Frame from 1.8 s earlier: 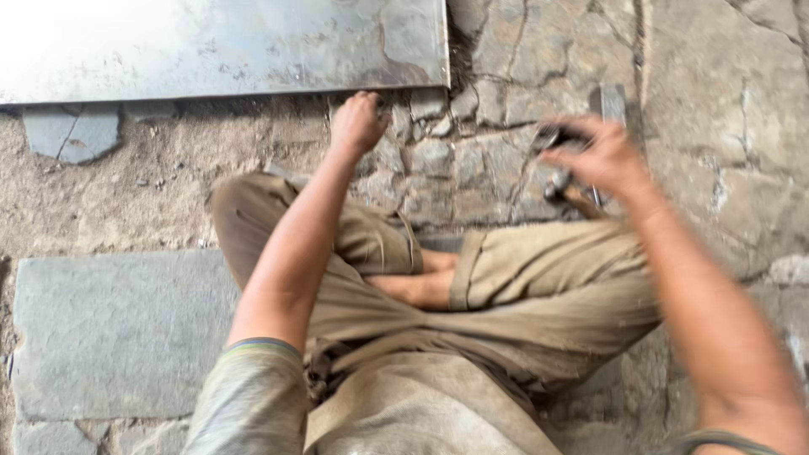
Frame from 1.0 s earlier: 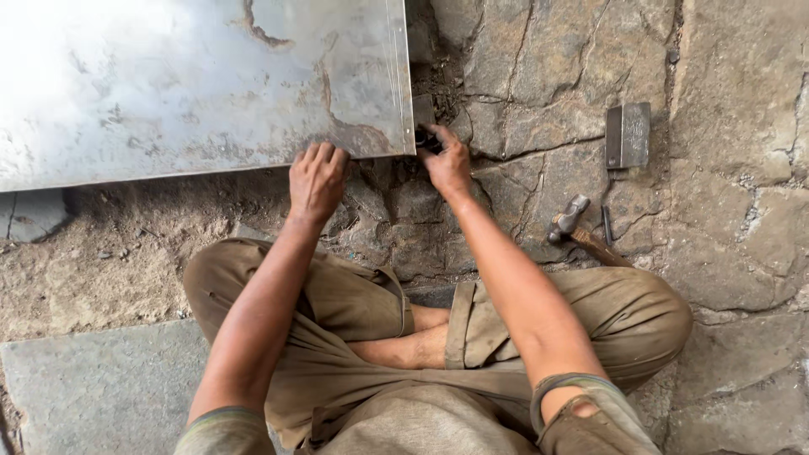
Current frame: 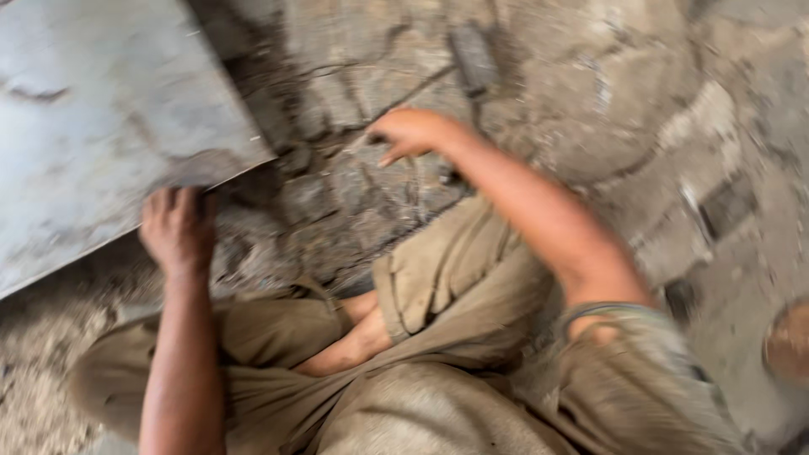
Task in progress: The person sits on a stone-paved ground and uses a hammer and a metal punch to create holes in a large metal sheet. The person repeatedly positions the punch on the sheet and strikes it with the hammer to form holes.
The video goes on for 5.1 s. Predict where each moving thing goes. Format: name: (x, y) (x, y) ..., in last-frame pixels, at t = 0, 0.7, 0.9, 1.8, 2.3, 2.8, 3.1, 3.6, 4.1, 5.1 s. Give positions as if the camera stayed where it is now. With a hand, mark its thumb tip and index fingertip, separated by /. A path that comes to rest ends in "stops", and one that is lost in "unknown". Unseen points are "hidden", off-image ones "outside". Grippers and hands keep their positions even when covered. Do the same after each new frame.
large metal sheet: (107, 126) outside stops
wooden-handled ball-peen hammer: (410, 181) (410, 181) hidden hidden hidden hidden hidden (610, 270) (488, 232) (392, 286)
thin metal punch: (439, 149) (439, 149) (439, 149) (346, 231) (306, 266) (207, 121) (212, 123) (262, 93) (265, 120) (204, 270)
left hand: (209, 197)/(195, 199) (321, 301)/(310, 286) (262, 311)/(246, 300) (321, 286)/(316, 277) (306, 249)/(328, 234) (218, 114)/(205, 114) (226, 114)/(212, 117) (278, 105)/(258, 96) (284, 124)/(264, 125) (232, 247)/(231, 233)
right hand: (383, 164)/(371, 135) (502, 284)/(502, 266) (516, 295)/(508, 288) (556, 176)/(556, 178) (413, 289)/(409, 269) (488, 258)/(488, 257) (557, 289)/(546, 288) (592, 276)/(593, 269) (456, 223)/(428, 181) (374, 234)/(389, 250)

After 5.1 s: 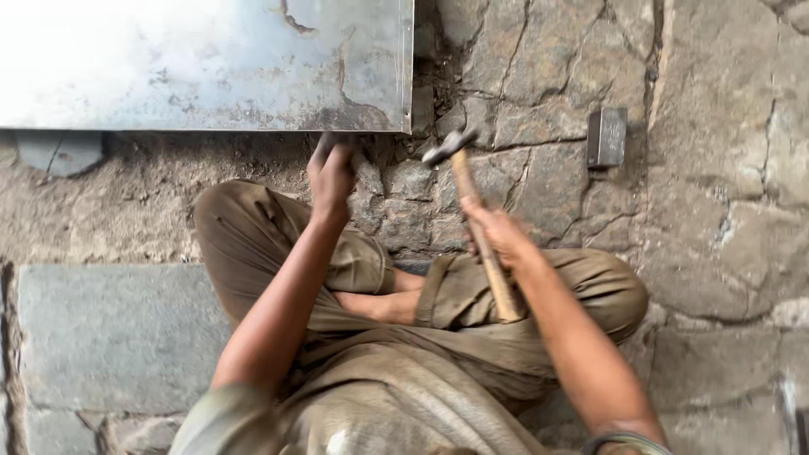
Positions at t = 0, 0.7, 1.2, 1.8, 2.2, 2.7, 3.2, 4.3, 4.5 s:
large metal sheet: (205, 63) (217, 81) (211, 102) (217, 95) stops
wooden-handled ball-peen hammer: (480, 227) (485, 254) (479, 244) (484, 243) (524, 274) (518, 276) (709, 206) (508, 203) (488, 243)
thin metal punch: (329, 147) (340, 156) (334, 211) (365, 212) (375, 70) (379, 63) (425, 68) (299, 170) (283, 210)
left hand: (347, 148)/(351, 137) (358, 151)/(358, 160) (351, 201)/(347, 206) (368, 202)/(377, 205) (384, 64)/(373, 61) (384, 56)/(375, 51) (435, 78)/(419, 72) (315, 182)/(320, 176) (310, 212)/(302, 210)
right hand: (461, 198)/(461, 221) (457, 226)/(479, 212) (450, 217)/(470, 217) (455, 228)/(462, 241) (500, 268)/(499, 246) (496, 264)/(496, 243) (561, 170)/(565, 149) (480, 188)/(485, 203) (465, 222)/(469, 239)

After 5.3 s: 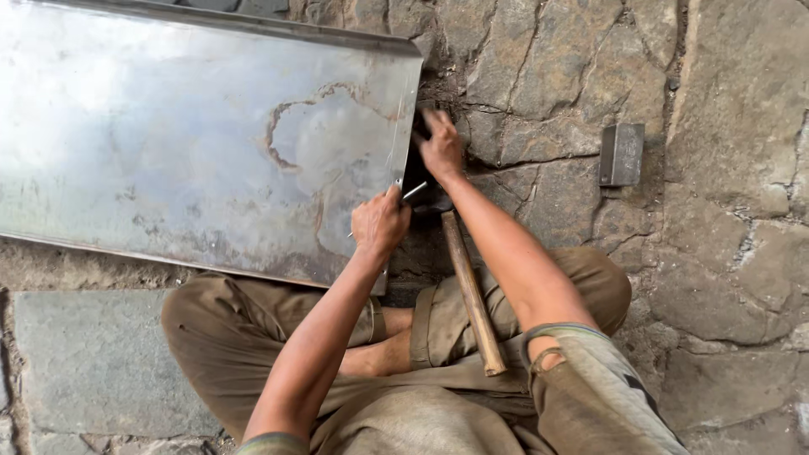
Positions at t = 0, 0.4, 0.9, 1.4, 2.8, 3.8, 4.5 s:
large metal sheet: (202, 145) (204, 146) (190, 143) (190, 143) (190, 143) (204, 159) (329, 90)
wooden-handled ball-peen hammer: (469, 284) (469, 284) (469, 284) (470, 290) (564, 58) (466, 310) (466, 310)
thin metal punch: (392, 209) (391, 218) (361, 170) (366, 88) (421, 65) (387, 248) (414, 95)
rectangular grey steel block: (622, 154) (622, 154) (622, 154) (622, 154) (622, 154) (622, 154) (624, 207)
left hand: (405, 205)/(394, 203) (402, 220)/(391, 217) (366, 172)/(372, 166) (373, 81)/(364, 80) (424, 81)/(418, 71) (400, 243)/(391, 241) (422, 101)/(404, 100)
right hand: (415, 138)/(426, 115) (418, 126)/(425, 101) (425, 139)/(445, 104) (452, 271)/(447, 272) (556, 119)/(538, 99) (431, 148)/(425, 120) (584, 222)/(614, 218)

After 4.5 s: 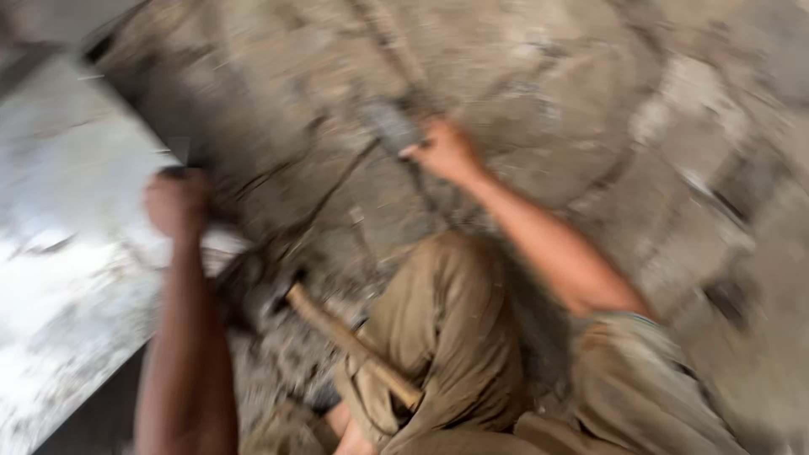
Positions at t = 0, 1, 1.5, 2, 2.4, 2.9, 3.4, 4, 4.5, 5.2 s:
large metal sheet: (82, 246) outside outside outside outside outside outside outside outside outside
wooden-handled ball-peen hammer: (348, 344) (306, 382) (338, 333) hidden hidden hidden (521, 212) stops
thin metal punch: (180, 172) (238, 355) (306, 328) outside outside outside outside (49, 333) outside (90, 325)
rectangular grey steel block: (394, 126) (541, 280) (541, 280) hidden hidden hidden hidden hidden hidden hidden
long rusty metal bar: hidden hidden hidden hidden outside outside outside (305, 93) (216, 154) (213, 280)
left hand: (190, 171)/(179, 182) (268, 349)/(271, 354) (332, 331)/(326, 319) outside outside outside outside (46, 322)/(48, 317) outside (88, 313)/(96, 315)
right hand: (402, 150)/(423, 125) (505, 297)/(519, 273) (392, 412)/(383, 367) (371, 270)/(363, 242) (270, 300)/(254, 277) outside outside (308, 145)/(318, 127) (239, 207)/(257, 185) (227, 184)/(209, 160)

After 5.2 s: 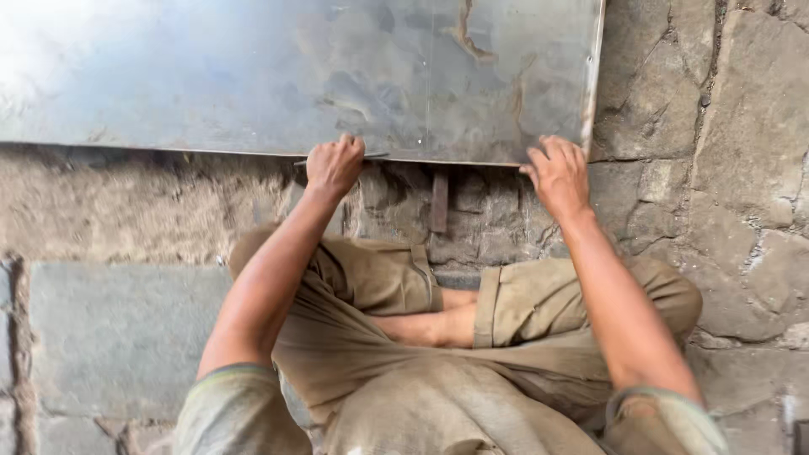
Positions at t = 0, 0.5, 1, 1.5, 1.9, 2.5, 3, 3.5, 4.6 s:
large metal sheet: (301, 76) (299, 88) (292, 111) (307, 131) (314, 132) (312, 131) (313, 127) (308, 111) (308, 111)
wooden-handled ball-peen hammer: (673, 371) (673, 371) (673, 371) (673, 371) (673, 371) (673, 371) (673, 371) (628, 422) (761, 380)
thin metal punch: (344, 158) (216, 152) (225, 192) (218, 187) (218, 188) (217, 183) (378, 145) (391, 134) (417, 148)
left hand: (352, 151)/(352, 156) (231, 152)/(212, 153) (245, 193)/(226, 190) (239, 187)/(218, 187) (232, 192)/(211, 191) (223, 192)/(217, 183) (382, 138)/(370, 129) (402, 136)/(394, 131) (430, 153)/(416, 145)
right hand: (525, 171)/(537, 151) (533, 174)/(526, 172) (527, 204)/(530, 192) (524, 201)/(527, 197) (522, 197)/(526, 198) (527, 192)/(525, 195) (522, 193)/(527, 188) (659, 373)/(663, 360) (691, 366)/(708, 338)

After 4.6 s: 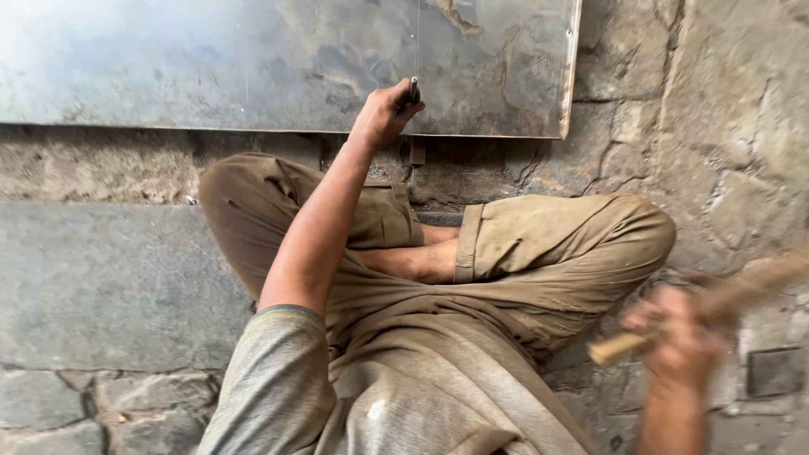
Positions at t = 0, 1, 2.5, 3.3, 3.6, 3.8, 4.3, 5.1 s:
wooden-handled ball-peen hammer: (727, 301) (540, 171) (498, 52) (557, 76) (547, 142) (544, 141) (531, 107) (530, 1)
thin metal punch: (412, 92) (367, 49) outside outside outside outside outside outside
left hand: (425, 99)/(412, 88) (386, 55)/(385, 52) (430, 16)/outside outside outside outside outside outside
right hand: (667, 295)/(683, 270) (546, 201)/(522, 209) (504, 91)/(501, 105) (565, 126)/(538, 146) (554, 163)/(526, 177) (550, 165)/(524, 178) (540, 130)/(513, 148) (534, 15)/(538, 50)

